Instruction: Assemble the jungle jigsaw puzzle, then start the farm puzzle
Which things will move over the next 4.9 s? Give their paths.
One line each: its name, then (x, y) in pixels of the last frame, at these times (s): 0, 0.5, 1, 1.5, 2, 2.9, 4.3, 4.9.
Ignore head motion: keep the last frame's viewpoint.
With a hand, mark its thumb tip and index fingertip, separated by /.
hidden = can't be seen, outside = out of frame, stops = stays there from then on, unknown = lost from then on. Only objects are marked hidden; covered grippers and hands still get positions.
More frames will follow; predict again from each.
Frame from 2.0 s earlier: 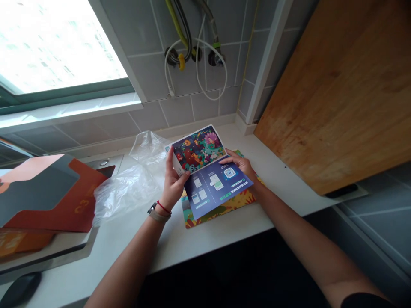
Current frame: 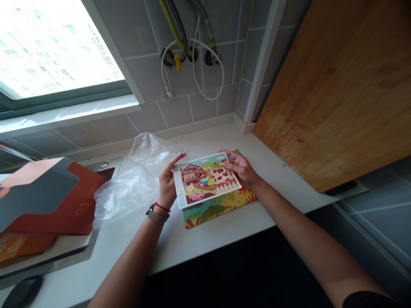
stack of puzzle picture cards: (206, 179) (208, 162) (208, 144) (199, 126) stops
left hand: (187, 169)/(182, 156) (190, 167)/(194, 170) (177, 161)/(186, 160) (198, 177)/(199, 181) (199, 177)/(201, 179) (198, 178)/(201, 177) (212, 188)/(216, 181) (210, 190)/(210, 181)
right hand: (223, 164)/(220, 151) (229, 153)/(231, 155) (227, 145)/(233, 144) (212, 123)/(214, 125) unknown

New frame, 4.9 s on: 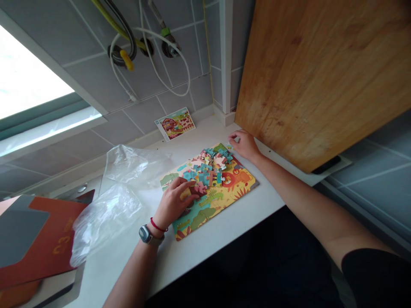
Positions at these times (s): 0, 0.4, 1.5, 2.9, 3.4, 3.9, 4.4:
red barn door puzzle piece: hidden hidden hidden (213, 173) (216, 175) (217, 165) (219, 180)
left hand: (196, 194)/(196, 184) (190, 195)/(185, 196) (195, 211)/(188, 175) (182, 193)/(192, 193) (184, 193)/(193, 194) (191, 191)/(197, 188) (197, 193)/(200, 186)
right hand: (229, 139)/(228, 139) (210, 171)/(210, 165) (204, 197)/(204, 197) (208, 181)/(200, 170) (210, 183)/(200, 174) (206, 167)/(212, 161) (207, 181)/(210, 175)

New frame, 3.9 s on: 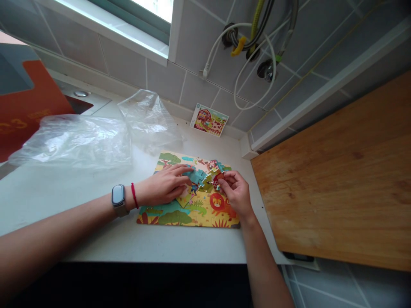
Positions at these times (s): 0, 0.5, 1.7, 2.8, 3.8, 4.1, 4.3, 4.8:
red barn door puzzle piece: (216, 182) (207, 195) (210, 199) stops
left hand: (185, 187)/(191, 188) (188, 193)/(194, 189) (189, 214)/(186, 204) (190, 178)/(188, 180) (185, 177)/(191, 171) (185, 176)/(188, 178) (183, 179)/(188, 175) (180, 166)/(185, 157)
right hand: (218, 179)/(223, 178) (207, 191)/(210, 186) (206, 188)/(207, 184) (207, 170)/(208, 174) (210, 174)/(205, 180) (208, 176)/(203, 180) (209, 175)/(204, 177) (209, 174)/(207, 173)

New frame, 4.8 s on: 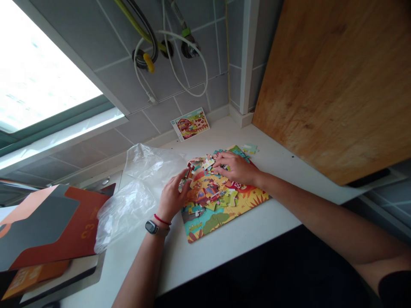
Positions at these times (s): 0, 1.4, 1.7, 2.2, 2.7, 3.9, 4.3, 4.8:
left hand: (189, 181)/(189, 171) (203, 175)/(204, 161) (201, 164)/(203, 164) (212, 168)/(209, 161) (185, 163)/(192, 166) (219, 178)/(221, 164) (228, 176)/(232, 164) (213, 176)/(218, 159)
right hand: (215, 169)/(213, 170) (216, 173)/(214, 170) (216, 172)/(213, 166) (216, 158)/(221, 163) (216, 178)/(214, 176) (237, 168)/(235, 151) (236, 163)/(234, 151) (227, 171)/(220, 159)

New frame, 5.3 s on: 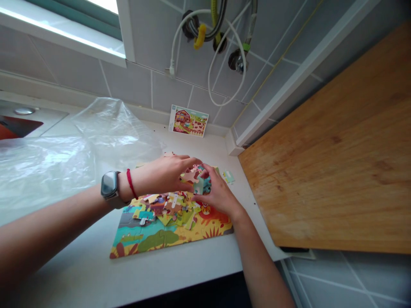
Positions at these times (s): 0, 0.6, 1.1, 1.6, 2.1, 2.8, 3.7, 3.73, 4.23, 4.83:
pale blue sky puzzle piece: hidden hidden hidden hidden hidden hidden (201, 165) (199, 165) (196, 163) (191, 166)
teal-backed puzzle piece: hidden hidden hidden hidden hidden (207, 183) (207, 183) (206, 183) (178, 199) (178, 199)
left hand: (192, 187)/(201, 166) (191, 195)/(206, 162) (173, 211)/(203, 190) (185, 186)/(193, 175) (186, 190)/(190, 187) (186, 191)/(187, 191) (190, 163)/(196, 164) (189, 162)/(196, 163) (195, 165)/(200, 158) (193, 159)/(196, 157)
right hand: (192, 198)/(198, 165) (189, 198)/(204, 161) (202, 185)/(206, 173) (202, 188)/(204, 175) (204, 187)/(204, 175) (204, 192)/(205, 177) (212, 184)/(205, 185) (211, 185)/(203, 184) (224, 172)/(217, 164) (201, 178)/(197, 168)

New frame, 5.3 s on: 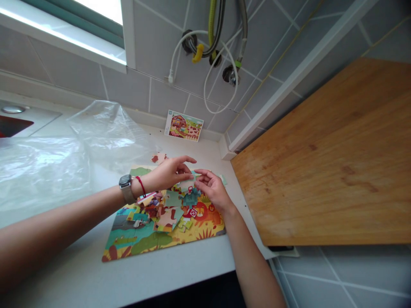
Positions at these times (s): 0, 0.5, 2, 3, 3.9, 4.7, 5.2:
cow-spotted puzzle piece: (159, 158) (159, 158) (159, 158) hidden hidden (178, 159) hidden
pale blue sky puzzle piece: (196, 176) (208, 175) (204, 174) (213, 172) (215, 173) (210, 173) hidden
left hand: (194, 176)/(197, 165) (187, 184)/(189, 183) (179, 193)/(189, 187) (181, 173)/(188, 173) (166, 177)/(179, 168) (166, 163)/(171, 159) (184, 176)/(188, 171)
right hand: (196, 182)/(194, 171) (214, 172)/(212, 168) (204, 177)/(205, 171) (209, 171)/(206, 166) (222, 164)/(214, 167) (183, 193)/(182, 180) (194, 182)/(197, 171)

